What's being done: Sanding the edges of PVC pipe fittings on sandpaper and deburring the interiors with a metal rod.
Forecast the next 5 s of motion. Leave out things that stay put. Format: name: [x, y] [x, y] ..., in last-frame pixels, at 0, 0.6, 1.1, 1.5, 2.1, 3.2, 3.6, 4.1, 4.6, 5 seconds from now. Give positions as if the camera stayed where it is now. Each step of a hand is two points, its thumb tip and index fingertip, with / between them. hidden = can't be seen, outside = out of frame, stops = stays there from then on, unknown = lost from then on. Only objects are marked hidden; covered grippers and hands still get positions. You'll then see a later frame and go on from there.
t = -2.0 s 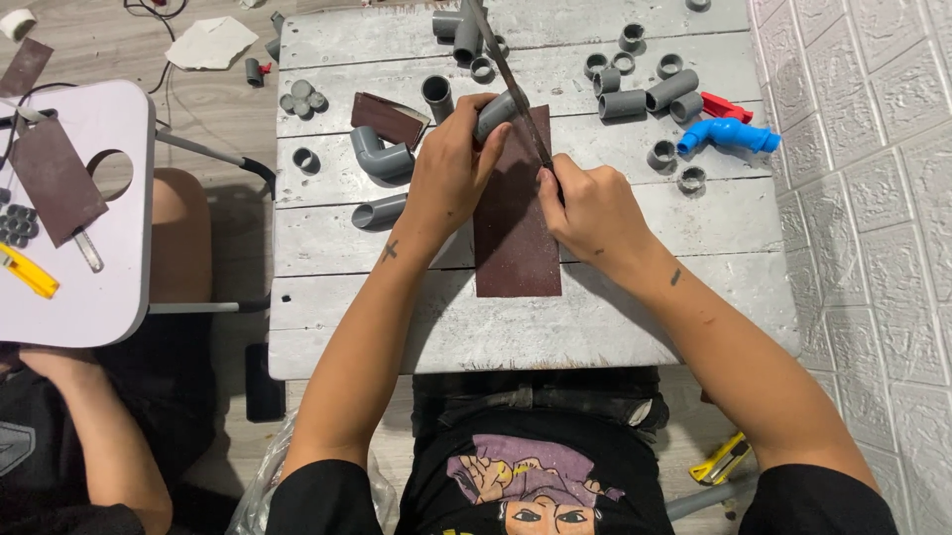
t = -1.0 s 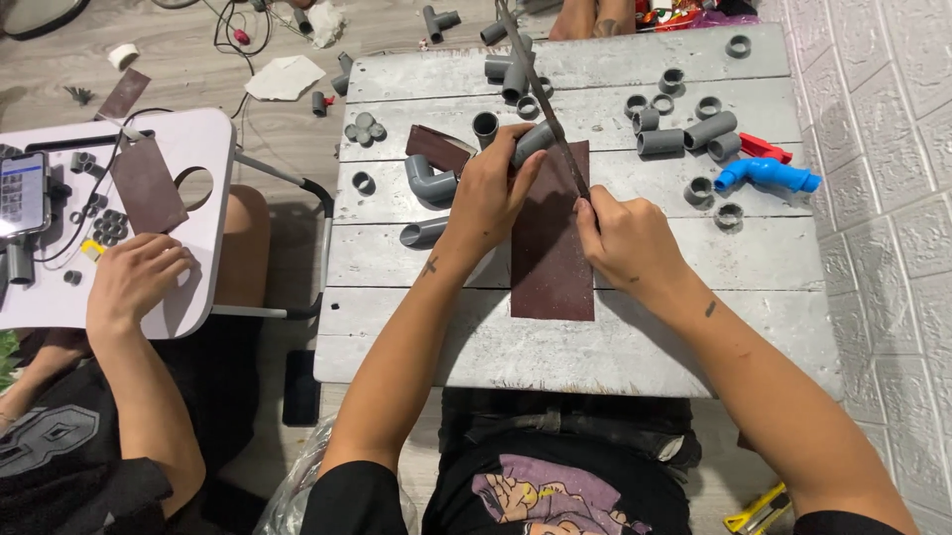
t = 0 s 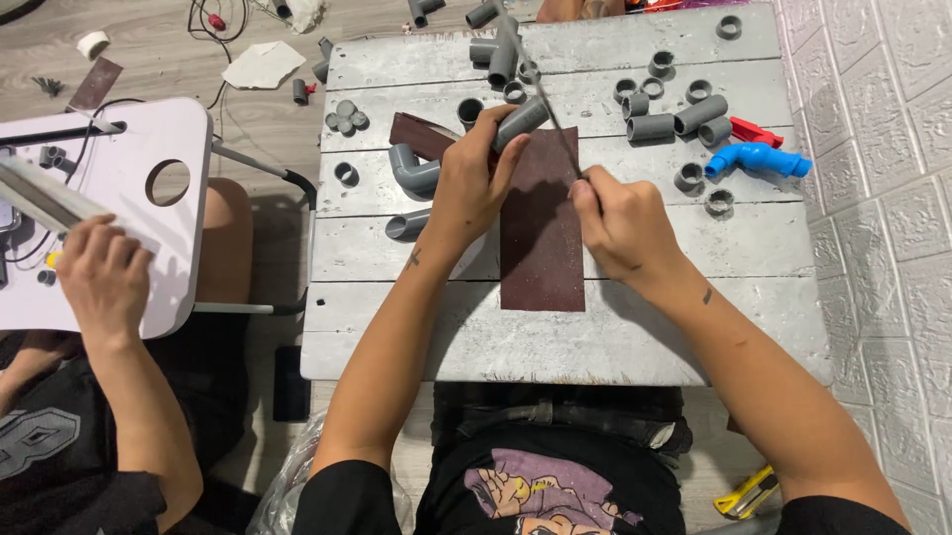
hacksaw blade with black handle: [544, 101] [547, 111] [540, 112] [538, 114] [665, 105] [621, 170] [621, 167] [622, 171] [623, 164] [624, 163]
short straight gray PVC pipe: [518, 123] [517, 132] [512, 128] [512, 124] [588, 181] [604, 190] stops
left hand: [527, 134]/[521, 112] [534, 138]/[527, 117] [528, 136]/[521, 116] [522, 136]/[519, 116] [592, 191]/[587, 168] [598, 203]/[593, 181] stops
right hand: [579, 182]/[585, 205] [577, 181]/[588, 199] [574, 185]/[583, 207] [579, 185]/[585, 201] [671, 183]/[683, 192] [638, 246]/[632, 265] stops

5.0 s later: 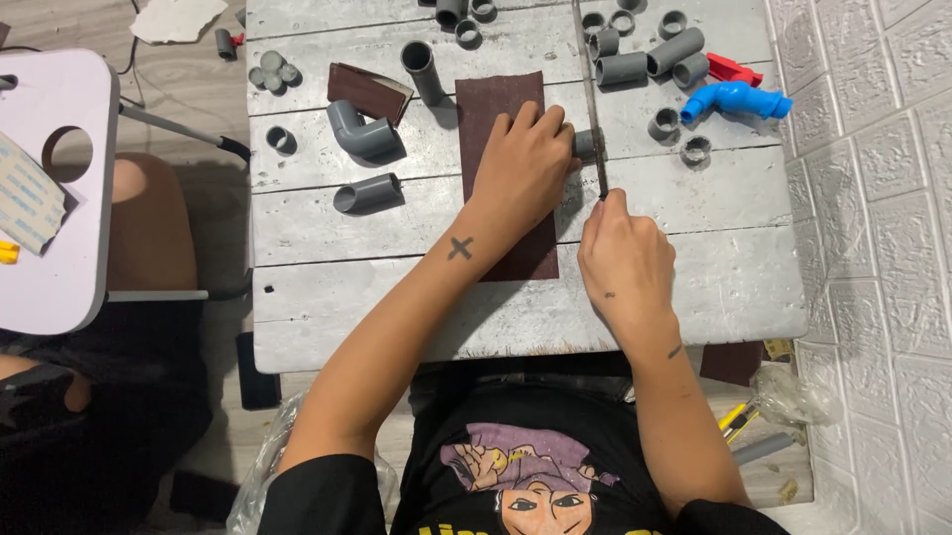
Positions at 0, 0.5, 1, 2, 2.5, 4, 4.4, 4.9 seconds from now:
hacksaw blade with black handle: [593, 116] [595, 123] [597, 121] [593, 134] [623, 171] [622, 152] stops
short straight gray PVC pipe: [579, 144] [579, 146] [579, 143] [583, 145] [583, 144] [566, 214] [556, 225] [556, 230]
gray PVC elbow fitting: [359, 135] [359, 135] [359, 135] [359, 135] [359, 135] [351, 142] [469, 205] [483, 213]
left hand: [571, 166]/[564, 136] [566, 155]/[550, 156] [567, 153]/[552, 158] [553, 149]/[552, 162] [551, 145]/[551, 157] [345, 129]/[322, 128] [473, 188]/[460, 167] [496, 200]/[479, 173]
right hand: [606, 207]/[604, 226] [600, 211]/[607, 227] [601, 212]/[606, 230] [602, 215]/[608, 238] [647, 228]/[645, 248] [566, 229]/[581, 200] [561, 238]/[571, 210] [560, 243]/[567, 216]

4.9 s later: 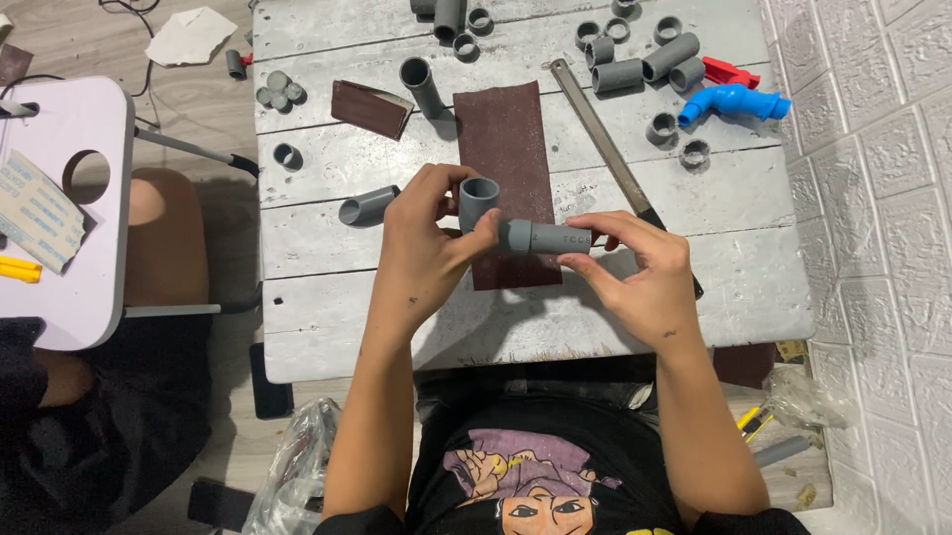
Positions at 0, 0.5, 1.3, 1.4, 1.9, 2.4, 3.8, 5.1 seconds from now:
hacksaw blade with black handle: [616, 165] [616, 165] [616, 165] [616, 165] [616, 165] [620, 174] [583, 146] [563, 134]
short straight gray PVC pipe: [556, 238] [552, 252] [580, 285] [580, 285] [578, 206] [566, 142] [546, 150] [545, 145]
gray PVC elbow fitting: [483, 223] [484, 242] [521, 290] [524, 291] [511, 194] [498, 137] [498, 139] hidden
left hand: [496, 210]/[478, 183] [512, 227]/[502, 212] [555, 249]/[534, 294] [555, 248]/[533, 297] [555, 165]/[538, 177] [527, 74]/[523, 67] [508, 105]/[513, 89] [499, 101]/[515, 89]
right hand: [561, 250]/[567, 223] [550, 272]/[559, 236] [683, 226]/[557, 169] [677, 226]/[553, 165] [681, 210]/[681, 197] [656, 238]/[654, 216] [586, 235]/[598, 257] [576, 220]/[585, 245]

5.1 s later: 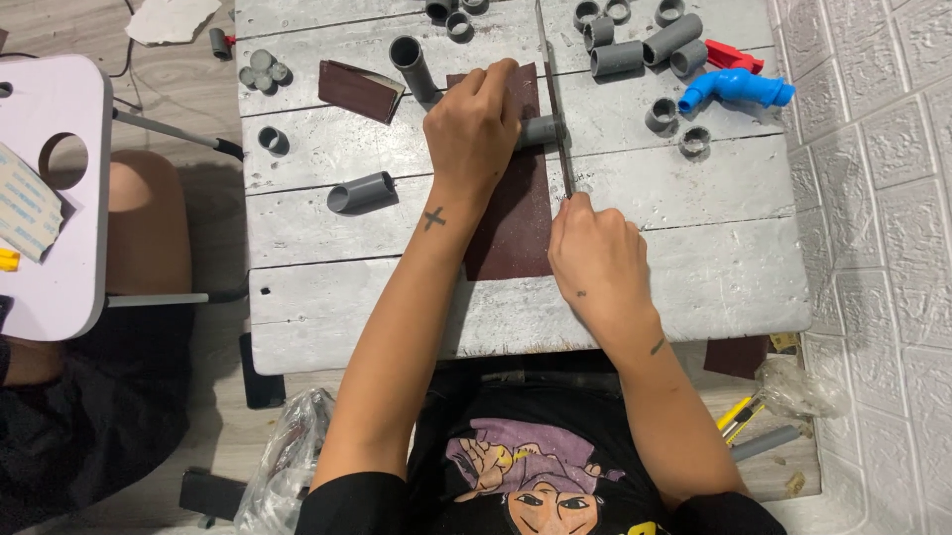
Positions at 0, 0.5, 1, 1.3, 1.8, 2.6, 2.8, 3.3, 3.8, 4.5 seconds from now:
hacksaw blade with black handle: [556, 119] [557, 123] [560, 138] [563, 164] [576, 215] [562, 164] [555, 134] [555, 143] [569, 149] [642, 33]
short straight gray PVC pipe: [538, 131] [539, 129] [539, 129] [539, 128] [539, 128] [541, 130] [541, 129] [539, 131] [544, 130] [555, 153]
left hand: [491, 84]/[508, 72] [493, 88]/[502, 100] [488, 90]/[500, 104] [488, 91]/[497, 107] [484, 90]/[497, 107] [483, 96]/[495, 111] [489, 93]/[500, 107] [484, 90]/[499, 108] [491, 90]/[503, 106] [513, 89]/[527, 108]
right hand: [570, 209]/[579, 235] [567, 213]/[576, 242] [571, 224]/[580, 251] [579, 256]/[593, 276] [593, 303]/[608, 325] [586, 252]/[601, 277] [576, 215]/[590, 246] [576, 231]/[589, 254] [588, 237]/[600, 259] [567, 169]/[606, 153]

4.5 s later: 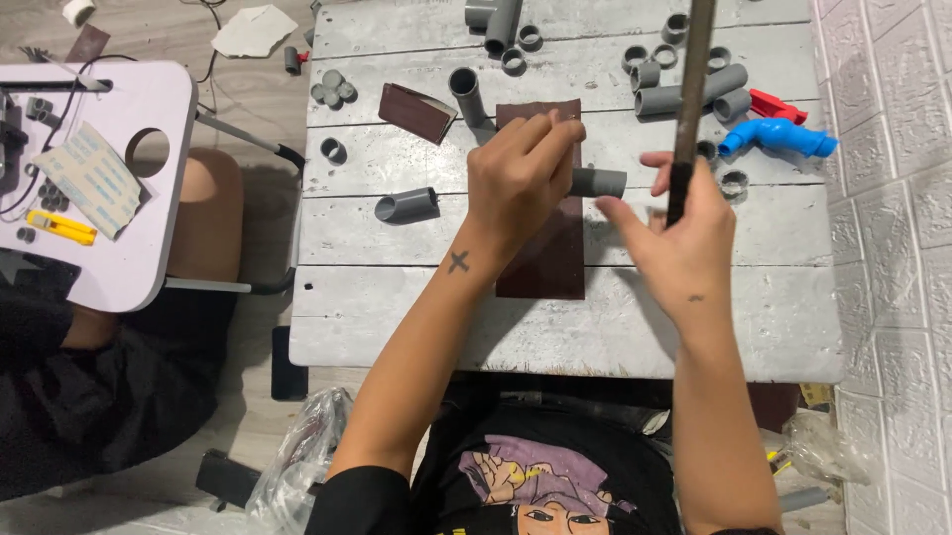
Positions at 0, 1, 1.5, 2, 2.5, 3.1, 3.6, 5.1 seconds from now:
hacksaw blade with black handle: [693, 82] [678, 39] [636, 41] [748, 20] [746, 17] [616, 38] [560, 55] [539, 77]
short straight gray PVC pipe: [598, 183] [421, 268] [546, 144] [618, 102] [603, 113] [552, 81] [548, 89] [514, 70]
gray PVC elbow fitting: hidden [377, 262] [503, 145] [537, 100] [527, 120] [473, 100] [486, 101] [449, 91]
gray PVC pipe piece with slanted end: [406, 205] [407, 204] [410, 194] [414, 181] stops
left hand: [564, 121]/[575, 139] [408, 214]/[403, 181] [508, 65]/[513, 50] [567, 25]/outside [538, 48]/[559, 33] [501, 47]/[504, 84] [524, 52]/[522, 88] [474, 35]/[479, 73]
right hand: [607, 199]/[647, 187] [643, 106]/[670, 36] [589, 145]/[645, 135] [627, 113]/[703, 112] [615, 112]/[685, 129] [623, 114]/[599, 146] [578, 147]/[571, 156] [567, 167]/[567, 182]

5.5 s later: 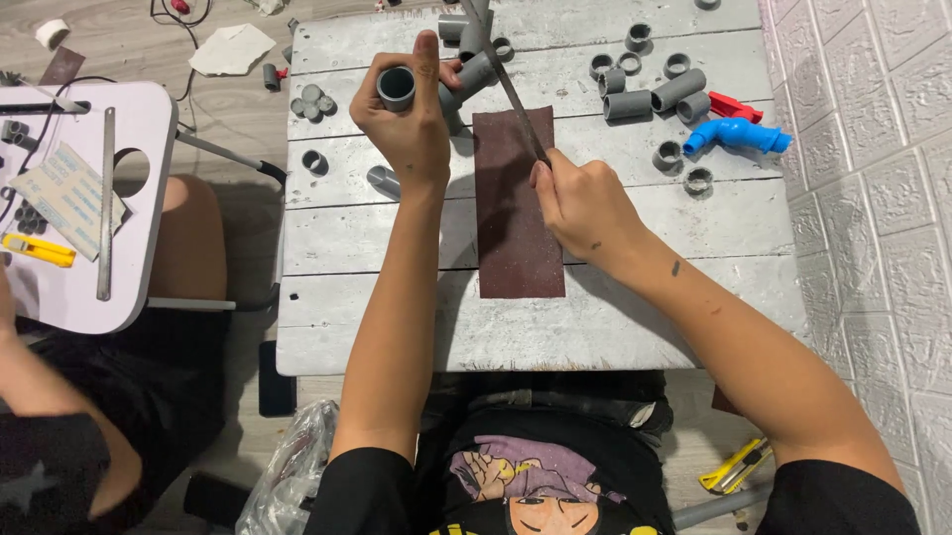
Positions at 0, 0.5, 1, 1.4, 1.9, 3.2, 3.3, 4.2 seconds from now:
hacksaw blade with black handle: [509, 89] [544, 69] [525, 97] [517, 96] [572, 62] [596, 53] [601, 47] [487, 143]
short straight gray PVC pipe: [479, 68] [511, 87] [530, 78] [523, 71] [521, 64] [558, 27] [560, 33] [539, 130]
gray PVC elbow fitting: [412, 94] [436, 100] [451, 101] [445, 100] [445, 101] [509, 103] [533, 124] [533, 209]
left hand: [430, 40]/[440, 76] [455, 48]/[465, 81] [461, 47]/[469, 90] [455, 44]/[459, 93] [456, 49]/[459, 92] [500, 81]/[501, 67] [534, 106]/[536, 48] [576, 168]/[560, 176]
right hand: [542, 171]/[544, 187] [559, 146]/[557, 162] [563, 155]/[567, 157] [562, 155]/[565, 159] [588, 133]/[593, 138] [627, 108]/[625, 98] [642, 95]/[636, 87] [584, 121]/[612, 141]

